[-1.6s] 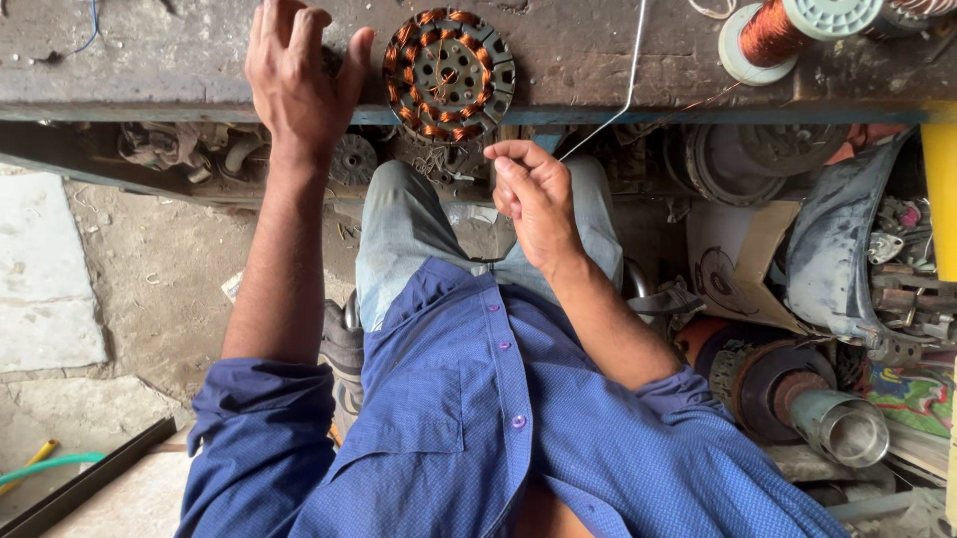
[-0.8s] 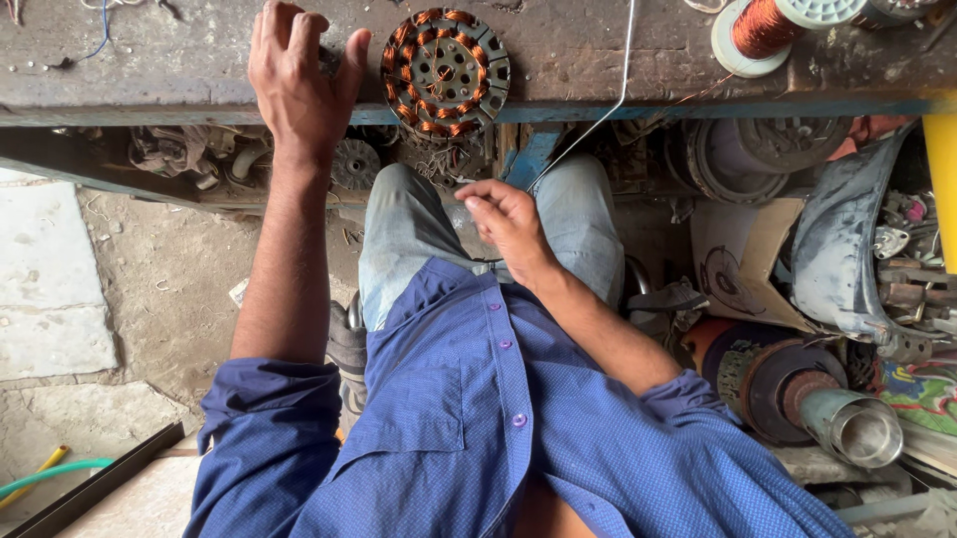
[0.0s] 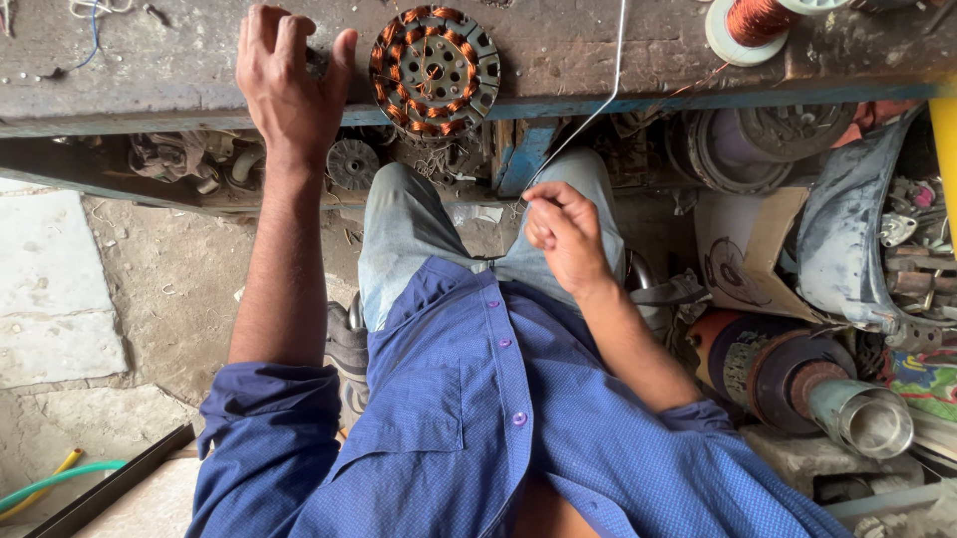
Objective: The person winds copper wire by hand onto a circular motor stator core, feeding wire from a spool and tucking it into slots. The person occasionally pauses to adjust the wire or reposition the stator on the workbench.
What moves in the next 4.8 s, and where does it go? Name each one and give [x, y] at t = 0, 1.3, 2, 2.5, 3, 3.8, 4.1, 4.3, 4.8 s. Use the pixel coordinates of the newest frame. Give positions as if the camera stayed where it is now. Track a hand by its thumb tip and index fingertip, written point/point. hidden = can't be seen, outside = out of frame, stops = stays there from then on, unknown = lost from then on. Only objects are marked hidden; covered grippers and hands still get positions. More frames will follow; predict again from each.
thin copper wire strand: [508, 176] [432, 164] [438, 142] [476, 152] [485, 134] [468, 189] [468, 174] [468, 164] [469, 134]
left hand: [348, 34]/[309, 35] [348, 33]/[310, 31] [340, 32]/[309, 33] [336, 30]/[308, 34] [335, 32]/[308, 33] [340, 29]/[311, 31] [335, 32]/[309, 33] [336, 31]/[308, 34] [340, 25]/[312, 2]
right hand: [537, 205]/[528, 202] [484, 159]/[449, 173] [434, 173]/[436, 134] [474, 172]/[475, 167] [522, 154]/[513, 149] [479, 192]/[470, 189] [582, 151]/[611, 104] [609, 131]/[599, 120] [477, 138]/[471, 138]

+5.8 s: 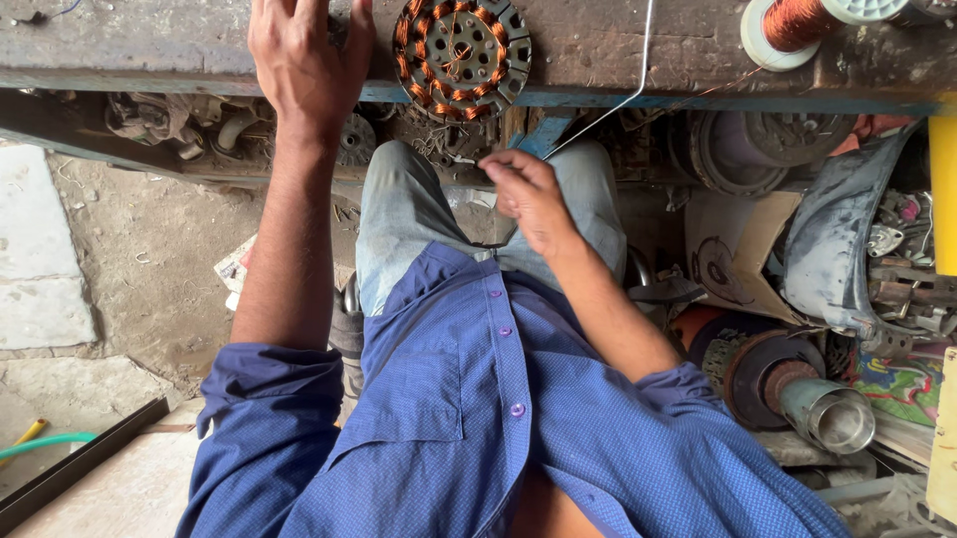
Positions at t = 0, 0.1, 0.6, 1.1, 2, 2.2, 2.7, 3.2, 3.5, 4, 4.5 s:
thin copper wire strand: [474, 161] [499, 155] [513, 169] [474, 140] [477, 132] [499, 136] [459, 165] [501, 176] [514, 204] [486, 197] [476, 144]
right hand: [494, 172]/[487, 169] [516, 166]/[510, 164] [531, 201]/[519, 199] [481, 225]/[470, 219] [487, 145]/[480, 136] [510, 155]/[502, 149] [471, 188]/[457, 183] [518, 182]/[508, 173] [531, 215]/[520, 208] [505, 249]/[492, 247] [497, 236]/[476, 168]

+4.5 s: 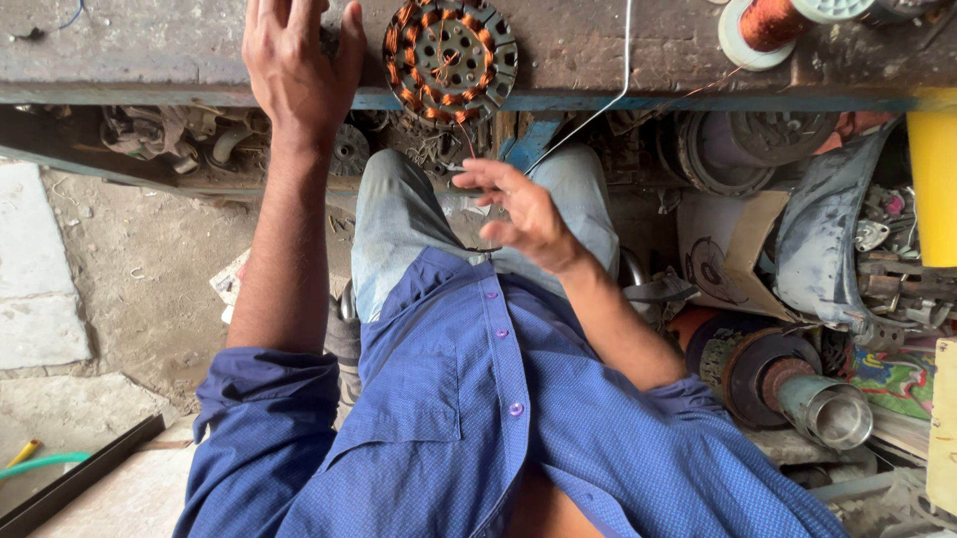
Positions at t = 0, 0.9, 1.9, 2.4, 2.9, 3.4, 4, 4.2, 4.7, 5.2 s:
thin copper wire strand: [468, 142] [447, 174] [514, 169] [454, 215] [446, 184] [467, 148] [478, 166] [477, 168] [437, 160] [457, 170]
left hand: [343, 12]/outside [344, 15]/outside [346, 17]/outside [343, 20]/outside [423, 147]/[412, 136] [458, 156]/[461, 184] [471, 201]/[466, 224] [470, 201]/[467, 224] [430, 159]/[455, 157] [458, 155]/[458, 150]
right hand: [490, 231]/[469, 167] [480, 175]/[452, 196] [572, 188]/[554, 254] [468, 276]/[502, 299] [478, 267]/[465, 217] [493, 188]/[487, 154] [494, 144]/[478, 132] [491, 150]/[475, 141] [463, 178]/[448, 171] [455, 201]/[444, 195]

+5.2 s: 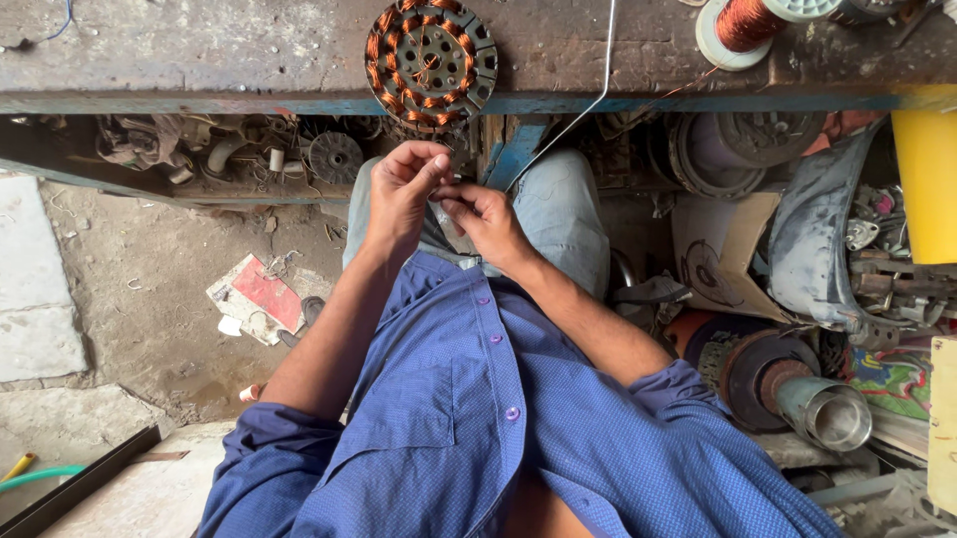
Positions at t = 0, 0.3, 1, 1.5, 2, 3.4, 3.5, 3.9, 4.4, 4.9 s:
thin copper wire strand: [446, 173] [460, 172] [486, 152] [440, 176] [436, 149] [497, 150] [497, 148] [492, 171] [421, 194] [498, 196]
left hand: [445, 159]/[446, 154] [463, 160]/[463, 157] [486, 142]/[493, 143] [412, 178]/[415, 190] [401, 154]/[385, 155] [429, 133]/[403, 92] stops
right hand: [444, 204]/[434, 199] [454, 203]/[444, 199] [459, 211]/[452, 212] [471, 193]/[462, 172] [451, 158]/[438, 150] [525, 170]/[517, 171] [528, 165]/[521, 165] [518, 188]/[510, 187] [431, 229]/[418, 223] [518, 207]/[510, 197]

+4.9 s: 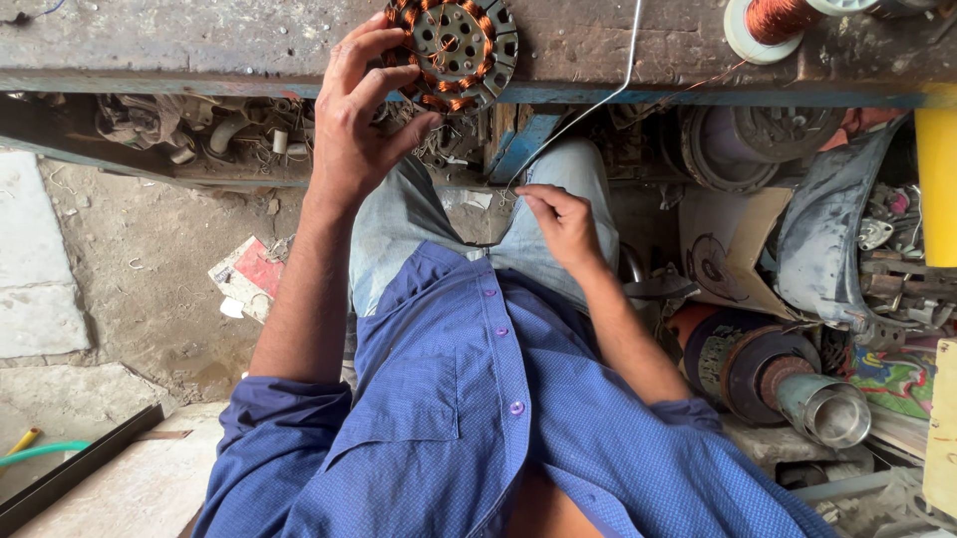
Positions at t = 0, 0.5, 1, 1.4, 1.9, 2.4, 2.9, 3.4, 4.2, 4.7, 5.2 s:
thin copper wire strand: [505, 188] [475, 124] [490, 128] [496, 125] [461, 163] [443, 194] [438, 144] [475, 147] [435, 151] [469, 156] [497, 156]
left hand: [439, 121]/[415, 73] [439, 122]/[420, 74] [441, 125]/[419, 76] [442, 124]/[418, 77] [443, 125]/[417, 76] [444, 144]/[424, 136] [428, 148]/[420, 188] [471, 164]/[465, 197] outside/[241, 6] outside/[237, 1] outside/[245, 17]
right hand: [525, 200]/[518, 190] [488, 139]/[483, 119] [508, 139]/[496, 135] [527, 154]/[512, 143] [485, 191]/[474, 191] [456, 216]/[445, 218] [462, 220]/[453, 211] [478, 131]/[469, 122] [451, 171]/[437, 163] [488, 169]/[478, 160] [516, 199]/[504, 191]

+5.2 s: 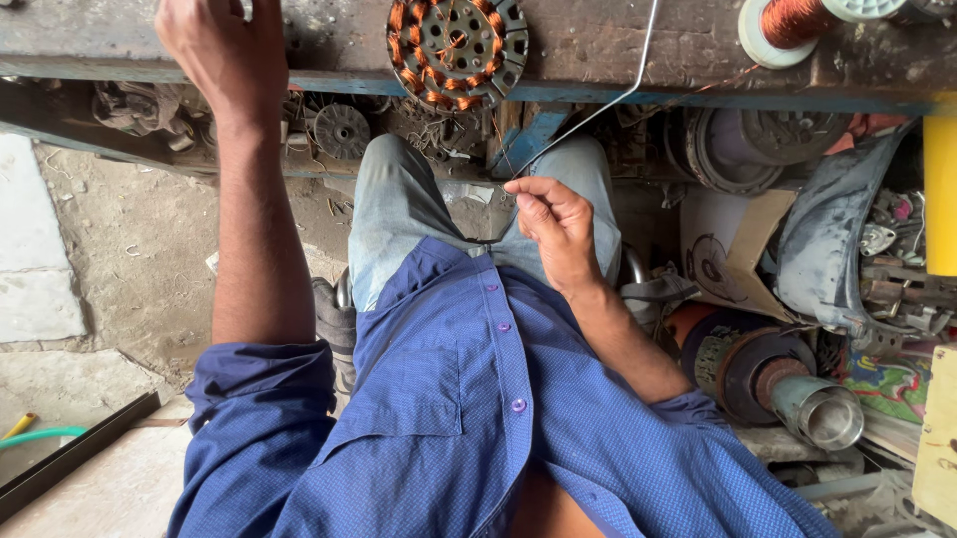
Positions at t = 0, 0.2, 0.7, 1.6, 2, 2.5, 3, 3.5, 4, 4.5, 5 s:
thin copper wire strand: [504, 152] [490, 137] [444, 172] [512, 155] [446, 183] [463, 150] [460, 129] [494, 130] [487, 139] [488, 120] [443, 162]
left hand: outside outside outside/[245, 1] outside outside/[248, 3] outside outside stops
right hand: [523, 197]/[510, 189] [516, 203]/[500, 193] [461, 213]/[448, 208] [571, 252]/[558, 249] [444, 294]/[421, 290] [479, 253]/[470, 189] [479, 144]/[464, 133] [515, 154]/[497, 146] [503, 159]/[486, 152] [506, 169]/[485, 159] [461, 188]/[446, 179]

